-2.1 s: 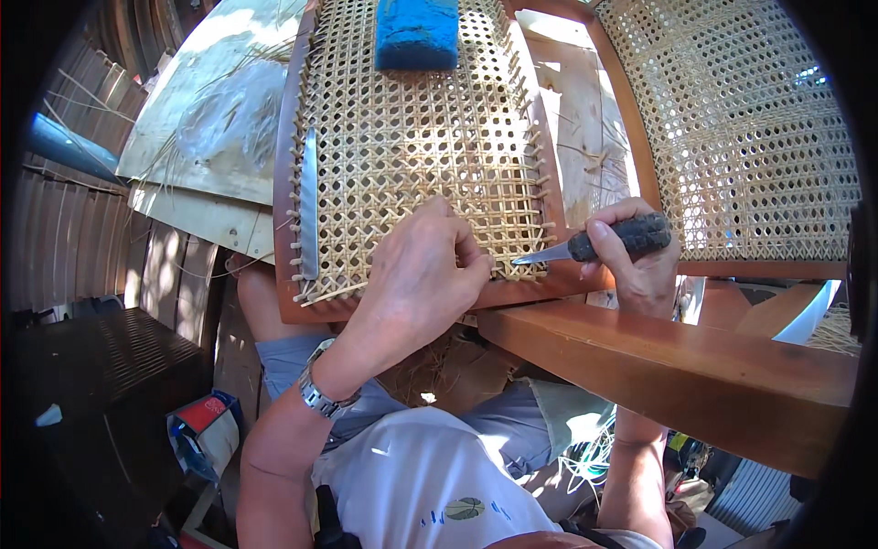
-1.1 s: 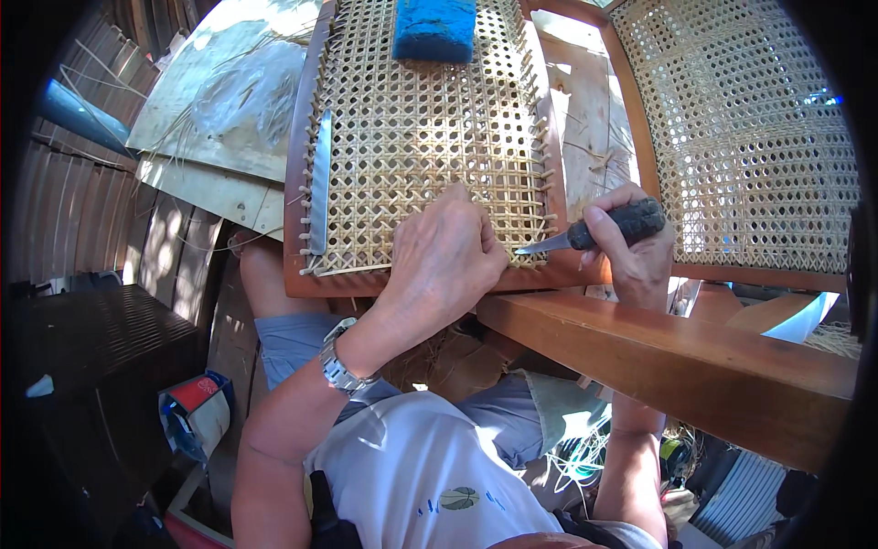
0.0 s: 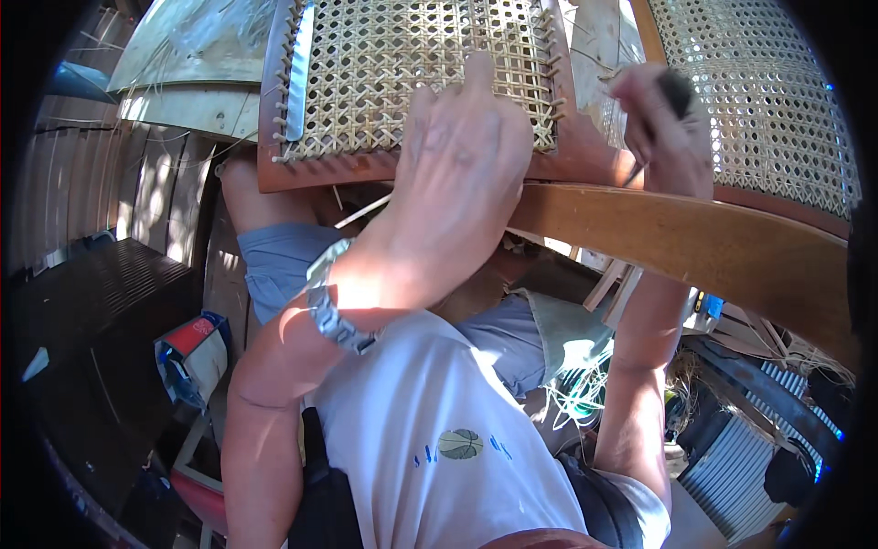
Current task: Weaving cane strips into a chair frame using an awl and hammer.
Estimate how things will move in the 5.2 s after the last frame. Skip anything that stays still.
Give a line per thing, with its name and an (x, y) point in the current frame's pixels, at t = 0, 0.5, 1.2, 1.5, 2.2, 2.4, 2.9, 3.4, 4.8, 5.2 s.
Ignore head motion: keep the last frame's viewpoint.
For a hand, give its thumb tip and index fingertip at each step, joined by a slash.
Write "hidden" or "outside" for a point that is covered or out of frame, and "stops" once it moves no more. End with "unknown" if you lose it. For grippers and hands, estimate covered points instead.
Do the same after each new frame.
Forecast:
awl with dark taped handle: (664, 110) (576, 100) (634, 126) (627, 123) (605, 128) (602, 127) (594, 115) (632, 92) (636, 81) (561, 110)
short thin cane strip: (373, 206) (458, 224) (554, 76) (550, 105) (472, 177) (488, 163) (526, 130) (563, 100) (534, 117) (503, 142)
left hand: (505, 136)/(497, 131) (488, 121)/(486, 109) (556, 86)/(538, 84) (538, 95)/(511, 91) (498, 109)/(477, 112) (506, 111)/(487, 107) (510, 117)/(494, 110) (512, 123)/(499, 117) (470, 185)/(473, 155) (481, 163)/(477, 139)
right hand: (644, 86)/(624, 93) (537, 122)/(540, 110) (665, 86)/(628, 108) (608, 94)/(614, 100) (592, 98)/(595, 107) (594, 99)/(599, 114) (562, 104)/(561, 88) (588, 91)/(599, 80) (602, 68)/(611, 73) (525, 144)/(508, 126)

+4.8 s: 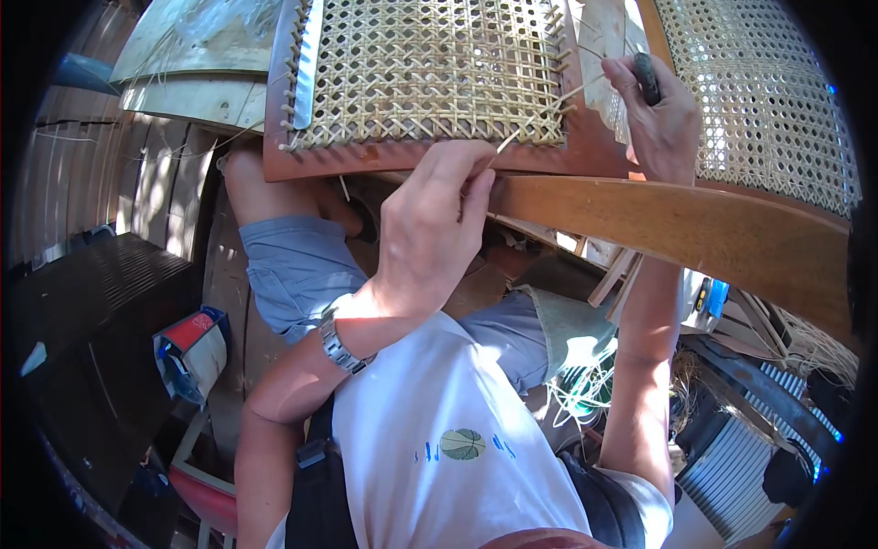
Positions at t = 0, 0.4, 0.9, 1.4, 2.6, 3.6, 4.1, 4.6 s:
awl with dark taped handle: (646, 80) (575, 104) (563, 126) (545, 125) (533, 123) (540, 132) (549, 140) (539, 135)
short thin cane strip: (546, 111) (516, 133) (509, 139) (512, 142) (498, 129) (503, 138) (502, 136) (500, 132)
left hand: (482, 176)/(486, 146) (494, 154)/(491, 130) (494, 156)/(493, 142) (486, 167)/(484, 151) (492, 167)/(481, 110) stops
right hand: (613, 66)/(621, 71) (538, 136)/(522, 119) (528, 150)/(523, 130) (542, 146)/(550, 120) (522, 145)/(521, 117) (530, 154)/(520, 124) (536, 157)/(524, 127) (530, 153)/(527, 122)

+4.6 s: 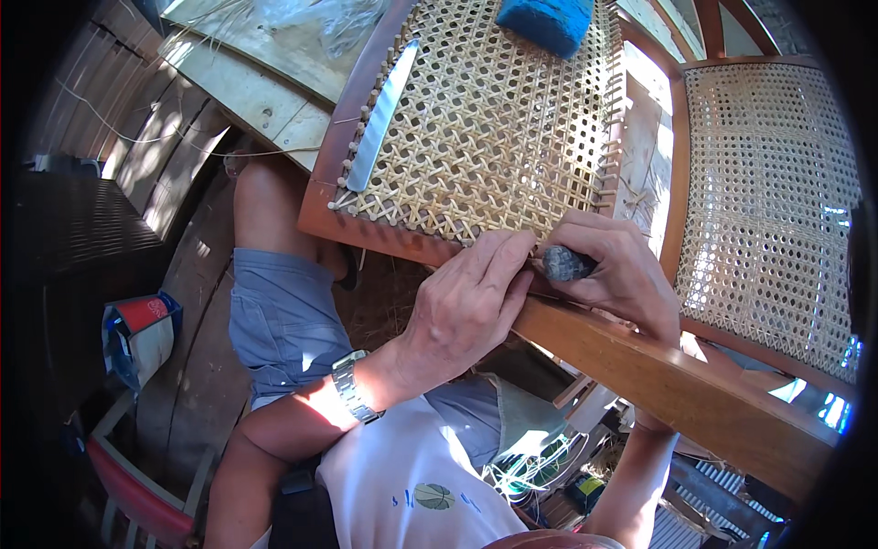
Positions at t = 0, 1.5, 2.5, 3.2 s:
awl with dark taped handle: (565, 264) (632, 232) (633, 215) (625, 212)
short thin cane strip: (534, 253) (586, 230) stops
left hand: (517, 278)/(533, 239) (539, 269)/(534, 261) (534, 271)/(530, 264) (514, 271)/(526, 251)
right hand: (552, 277)/(558, 249) (610, 218)/(621, 220) (628, 222)/(642, 207) (625, 209)/(640, 210)

